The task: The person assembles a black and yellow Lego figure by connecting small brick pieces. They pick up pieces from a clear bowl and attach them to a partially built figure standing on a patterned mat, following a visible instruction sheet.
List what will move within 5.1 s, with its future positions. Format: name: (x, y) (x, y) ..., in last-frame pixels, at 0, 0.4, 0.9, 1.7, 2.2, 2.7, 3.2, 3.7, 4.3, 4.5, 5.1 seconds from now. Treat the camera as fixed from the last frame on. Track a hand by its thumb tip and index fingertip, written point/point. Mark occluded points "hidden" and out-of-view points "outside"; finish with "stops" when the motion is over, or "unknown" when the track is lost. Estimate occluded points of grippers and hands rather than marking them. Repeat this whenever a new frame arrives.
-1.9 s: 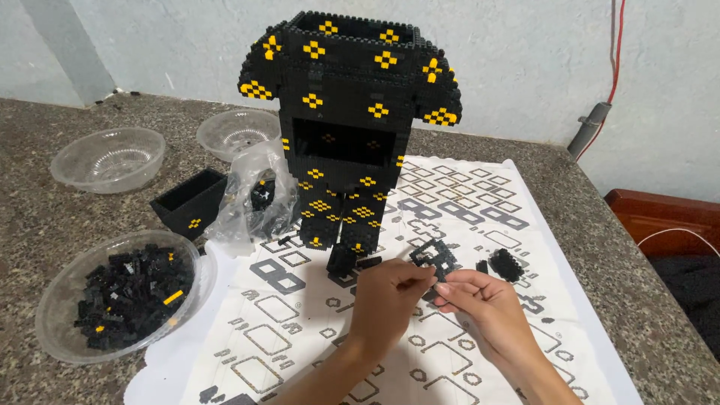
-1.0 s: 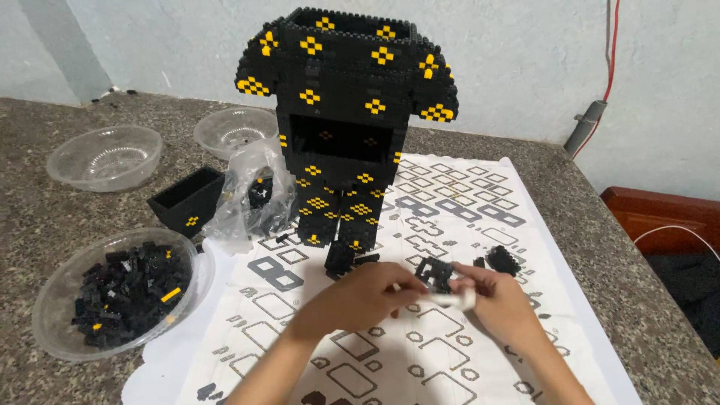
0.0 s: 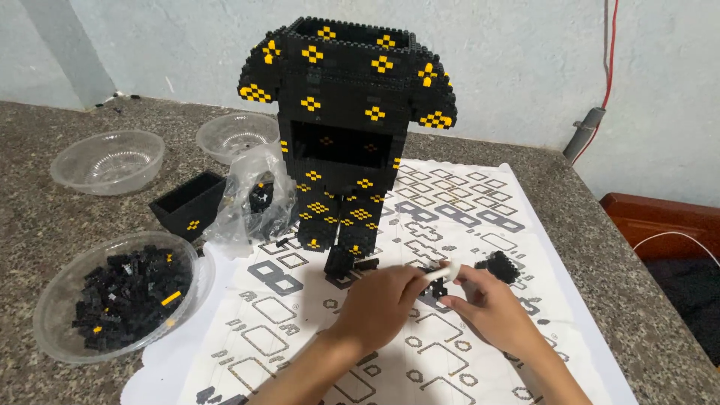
small white toy hammer: (440, 272) (430, 279) (441, 258) (438, 267) (432, 272) (434, 284) (440, 248) (425, 278) (407, 257) stops
left hand: (425, 278)/(418, 295) (415, 290)/(398, 294) (423, 274)/(413, 284) (424, 277)/(416, 286) (420, 279)/(407, 290) (420, 296)/(402, 301) (423, 268)/(416, 278) (421, 282)/(397, 297) (382, 291)/(406, 266) (399, 273)/(405, 259) (409, 277)/(418, 263)

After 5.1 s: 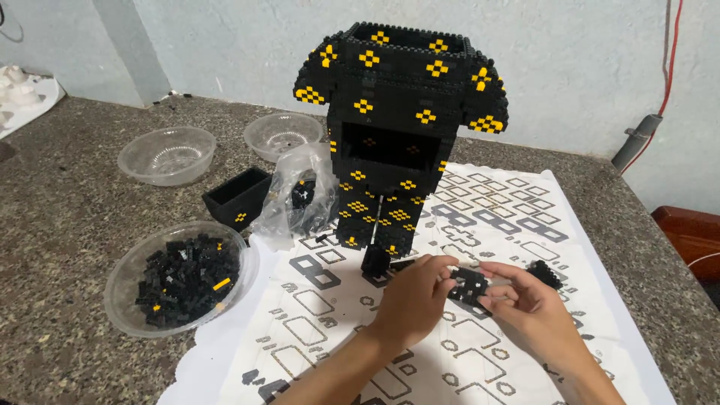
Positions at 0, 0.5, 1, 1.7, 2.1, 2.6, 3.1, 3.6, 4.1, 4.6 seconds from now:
small black brick assembly: (468, 287) (470, 290) (475, 288) (477, 290) (475, 289) (472, 287) (462, 295) (467, 300) (458, 297) (459, 299)
left hand: (447, 279)/(456, 266) (455, 289)/(459, 271) (464, 291)/(467, 278) (464, 289)/(467, 279) (460, 288)/(460, 276) (442, 283)/(440, 288) (448, 294)/(447, 284) (458, 289)/(461, 295) (251, 236)/(258, 230) (206, 282)/(227, 263)
right hand: (487, 303)/(479, 269) (481, 298)/(472, 278) (490, 293)/(483, 272) (491, 293)/(486, 277) (492, 294)/(489, 278) (489, 289)/(482, 272) (471, 317)/(470, 278) (470, 314)/(470, 288) stops

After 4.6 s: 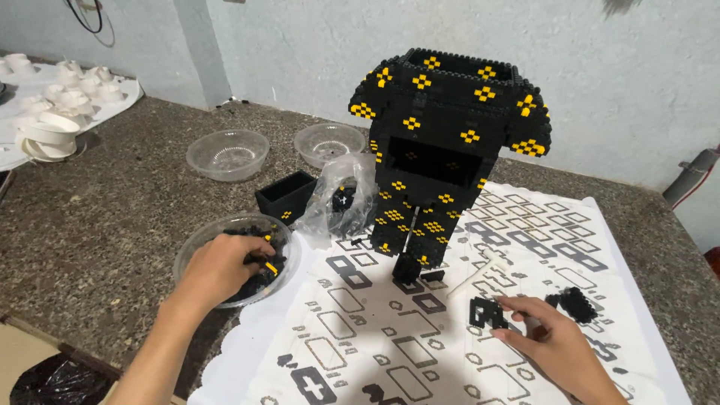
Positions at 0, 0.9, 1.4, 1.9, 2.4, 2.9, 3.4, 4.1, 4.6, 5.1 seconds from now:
tiny black brick: hidden (260, 250) (302, 265) (510, 312) (513, 310) (512, 308) stops
left hand: (254, 269)/(272, 254) (261, 258)/(260, 252) (296, 270)/(299, 262) (502, 318)/(515, 302) (513, 323)/(516, 305) (502, 316)/(511, 299) (485, 301)/(493, 297) (247, 278)/(259, 250) (235, 251)/(253, 253) (229, 244)/(248, 240)
right hand: (497, 331)/(496, 302) (497, 332)/(496, 300) (496, 329)/(497, 300) (524, 323)/(512, 310) (524, 315)/(517, 297) (525, 317)/(517, 297) (530, 315)/(526, 299) (525, 310)/(524, 290) stops

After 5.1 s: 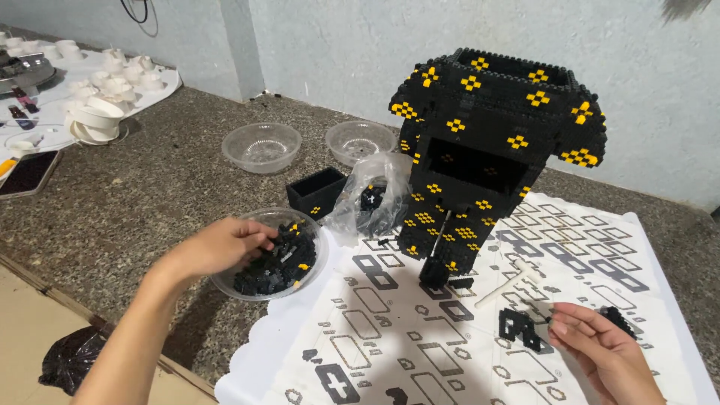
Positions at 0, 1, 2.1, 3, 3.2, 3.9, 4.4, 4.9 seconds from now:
left hand: (263, 236)/(280, 233) (282, 260)/(297, 248) (279, 254)/(290, 240) (269, 261)/(280, 245) (270, 259)/(277, 242) (277, 279)/(286, 258) (277, 278)/(300, 253) (281, 266)/(296, 259)

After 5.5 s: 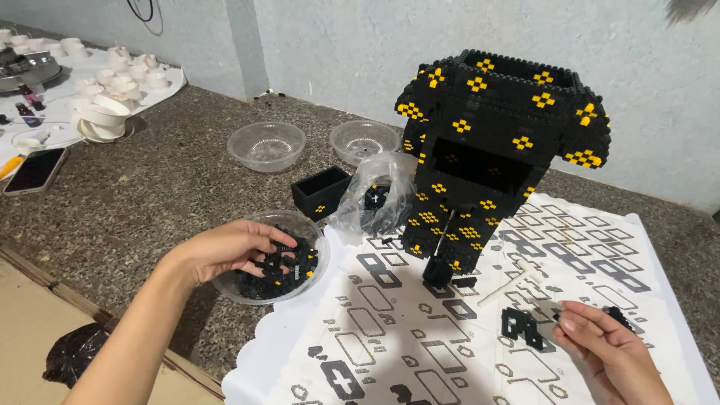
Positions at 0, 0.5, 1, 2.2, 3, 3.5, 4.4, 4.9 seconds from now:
left hand: (275, 250)/(297, 246) (279, 263)/(300, 245) (279, 262)/(299, 244) (265, 273)/(276, 269) (271, 289)/(280, 278) (272, 274)/(274, 270) (263, 256)/(281, 262) (292, 297)/(297, 271)

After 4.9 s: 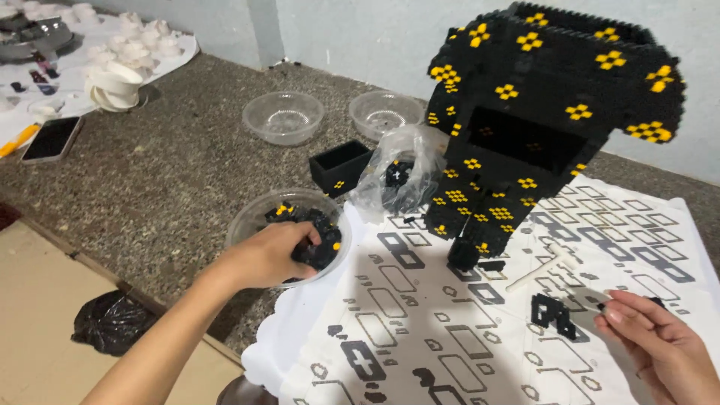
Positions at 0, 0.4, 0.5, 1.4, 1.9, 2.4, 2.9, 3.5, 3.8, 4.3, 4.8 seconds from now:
left hand: (311, 274)/(316, 248) (303, 235)/(311, 239) (301, 232)/(310, 238) (302, 224)/(309, 233) (293, 228)/(313, 226) (293, 232)/(312, 223) (290, 272)/(308, 263) (278, 247)/(283, 241) (304, 273)/(323, 246) (303, 262)/(319, 240) (298, 240)/(311, 229)

